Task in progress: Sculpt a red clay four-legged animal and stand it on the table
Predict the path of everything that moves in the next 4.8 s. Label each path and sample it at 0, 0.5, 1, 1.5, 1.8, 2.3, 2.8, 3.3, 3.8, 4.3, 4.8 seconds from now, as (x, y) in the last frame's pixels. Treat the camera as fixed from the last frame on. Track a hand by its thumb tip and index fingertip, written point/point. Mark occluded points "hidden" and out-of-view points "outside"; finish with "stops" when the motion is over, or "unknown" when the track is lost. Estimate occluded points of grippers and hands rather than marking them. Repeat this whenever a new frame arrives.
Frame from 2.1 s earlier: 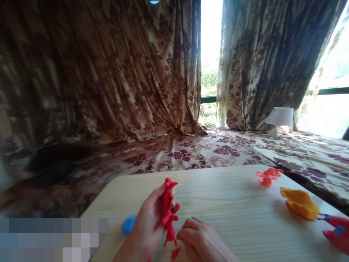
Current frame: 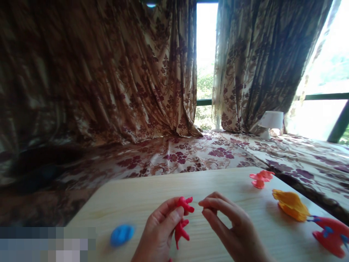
red clay four-legged animal: (182, 220) (189, 222) (190, 227) (188, 217) (192, 225) (187, 233) (185, 241) (189, 225) (191, 233) (183, 212) (188, 217)
left hand: (186, 206)/(185, 199) (190, 210)/(189, 202) (192, 214)/(192, 204) (191, 211)/(188, 204) (193, 215)/(192, 207) (193, 215)/(194, 211) (199, 218)/(197, 212) (197, 217)/(195, 211) (194, 215)/(194, 208) (192, 212)/(192, 205) (193, 214)/(194, 205)
right hand: (205, 209)/(199, 207) (199, 215)/(192, 207) (199, 217)/(192, 208) (208, 207)/(203, 203) (203, 211)/(197, 209) (204, 229)/(192, 217) (201, 229)/(190, 229) (209, 212)/(205, 214) (204, 217)/(197, 211) (204, 212)/(200, 213) (198, 218)/(195, 219)

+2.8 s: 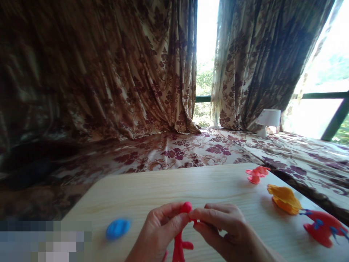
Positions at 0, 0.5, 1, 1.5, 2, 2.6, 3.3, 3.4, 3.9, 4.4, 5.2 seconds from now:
red clay four-legged animal: (180, 234) (185, 219) (186, 227) (179, 206) (184, 211) (182, 222) (187, 222) (179, 223) (189, 197) (184, 209) (181, 203)
left hand: (195, 212)/(193, 206) (193, 211)/(191, 205) (189, 209)/(190, 203) (188, 206)/(188, 199) (189, 208)/(190, 199) (188, 206)/(190, 199) (179, 203)/(182, 192) (166, 196)/(170, 190) (161, 201)/(166, 197) (176, 213)/(180, 212) (173, 212)/(178, 216)
right hand: (197, 223)/(185, 223) (205, 206)/(201, 208) (200, 211)/(193, 205) (200, 207)/(196, 207) (194, 212)/(191, 213) (198, 204)/(196, 214) (204, 202)/(196, 201) (198, 218)/(189, 211) (193, 201)/(190, 205) (187, 212)/(186, 219) (188, 211)/(184, 207)

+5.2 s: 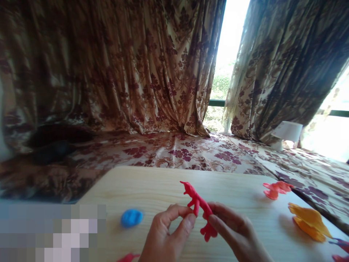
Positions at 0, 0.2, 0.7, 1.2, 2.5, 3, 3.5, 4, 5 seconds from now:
red clay four-legged animal: (201, 205) (203, 207) (201, 219) (203, 207) (196, 223) stops
elongated red clay lump: (128, 258) (128, 258) (128, 258) (128, 258) (128, 258) (128, 258) (128, 258) (124, 261) outside
left hand: (194, 213)/(196, 218) (189, 209)/(189, 208) (191, 213)/(195, 215) (182, 204)/(188, 207) (174, 201)/(178, 198) (158, 204)/(161, 197) (121, 247)/(129, 239) (125, 260)/(132, 254) outside/(143, 251)
right hand: (209, 215)/(201, 210) (209, 214)/(201, 213) (202, 226)/(195, 229) (206, 216)/(201, 216) (217, 222)/(209, 209) (218, 209)/(217, 213) (213, 215)/(212, 223) (217, 214)/(211, 207) (185, 255)/outside

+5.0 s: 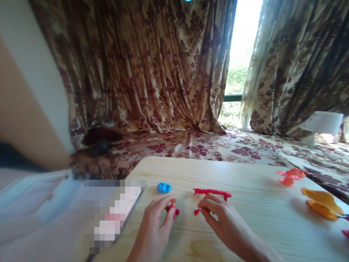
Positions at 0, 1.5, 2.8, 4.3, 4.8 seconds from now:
elongated red clay lump: (172, 209) (191, 229) (192, 233) (194, 217) (196, 212)
left hand: (173, 208)/(176, 201) (188, 231)/(193, 221) (187, 224)/(193, 232) (197, 213)/(199, 211) (194, 217)/(199, 209)
right hand: (204, 207)/(200, 213) (194, 230)/(190, 234) (194, 236)/(190, 236) (208, 221)/(198, 210) (204, 221)/(195, 212)

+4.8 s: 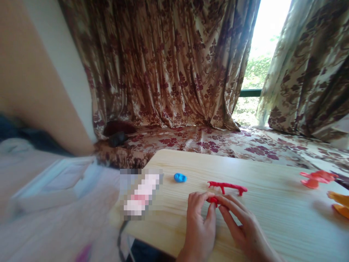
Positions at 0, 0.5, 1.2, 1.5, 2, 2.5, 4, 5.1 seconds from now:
elongated red clay lump: (213, 200) (218, 203) (219, 204) (219, 206) (221, 206) (215, 203) stops
left hand: (211, 204)/(216, 198) (216, 211)/(220, 197) (215, 204)/(219, 206) (217, 205)/(221, 201) (214, 206)/(221, 200) (216, 207)/(221, 204) (214, 204)/(217, 198) (214, 204)/(217, 199)
right hand: (221, 208)/(213, 199) (220, 204)/(216, 203) (220, 210)/(214, 200) (221, 207)/(217, 208) stops

